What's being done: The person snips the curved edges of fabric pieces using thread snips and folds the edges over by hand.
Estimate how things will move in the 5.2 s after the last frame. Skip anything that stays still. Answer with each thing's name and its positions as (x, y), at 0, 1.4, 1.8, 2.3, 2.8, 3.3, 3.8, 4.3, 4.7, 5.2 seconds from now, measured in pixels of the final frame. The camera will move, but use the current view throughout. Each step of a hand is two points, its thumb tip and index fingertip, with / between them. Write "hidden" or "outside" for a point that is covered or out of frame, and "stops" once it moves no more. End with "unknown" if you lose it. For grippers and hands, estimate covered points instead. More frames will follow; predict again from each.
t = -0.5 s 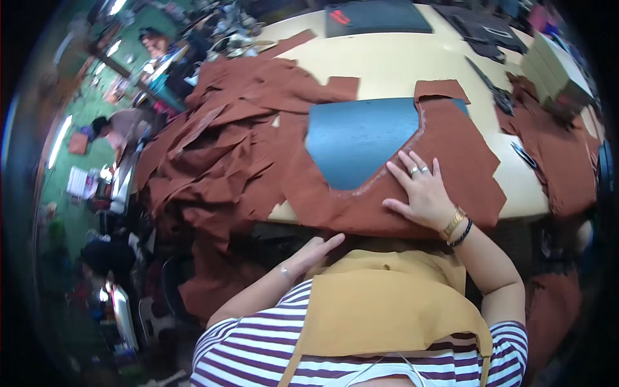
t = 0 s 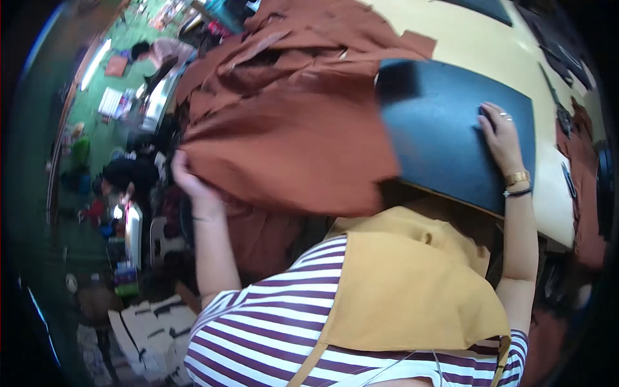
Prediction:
rust-brown fabric piece with curved edge: (353, 41) (353, 41) (367, 22) (472, 78) (495, 88) (491, 86) (496, 112) (500, 99) (492, 83) (495, 81)
black thread snips: (486, 116) (489, 123) (490, 122) hidden hidden hidden hidden (501, 125) (499, 107) (488, 114)
left hand: (180, 151)/(195, 138) (363, 49)/(362, 38) (404, 33)/(396, 30) (488, 179)/(492, 172) (437, 80)/(427, 33) (390, 105)/(382, 99) (449, 95)/(445, 72) (432, 65)/(438, 69) (421, 69)/(434, 74) (453, 113)/(452, 102)
right hand: (482, 117)/(484, 107) (482, 123)/(486, 113) (483, 120)/(486, 112) (502, 118)/(499, 113) (547, 153)/(543, 138) (568, 165)/(569, 163) (581, 187)/(582, 183) (494, 131)/(501, 115) (489, 111)/(499, 101) (470, 111)/(474, 100)

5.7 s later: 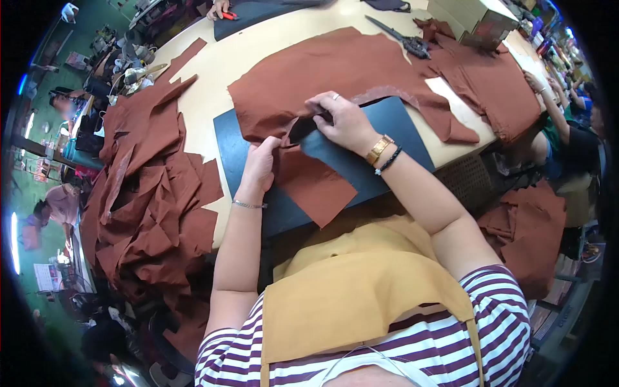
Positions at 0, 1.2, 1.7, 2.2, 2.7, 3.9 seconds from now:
rust-brown fabric piece with curved edge: (319, 74) (319, 73) (315, 73) (319, 74) (316, 71) (332, 72)
black thread snips: (324, 114) (330, 109) (325, 111) (342, 100) (324, 105) (313, 106)
left hand: (278, 132)/(280, 128) (292, 141)/(289, 128) (287, 141)/(285, 128) (300, 144)/(294, 132) (296, 145)/(294, 139) (295, 148)/(290, 136)
right hand: (318, 116)/(312, 106) (310, 121)/(313, 117) (305, 118)/(308, 114) (313, 112)/(324, 104) (305, 112)/(317, 108) (305, 120)/(319, 105)

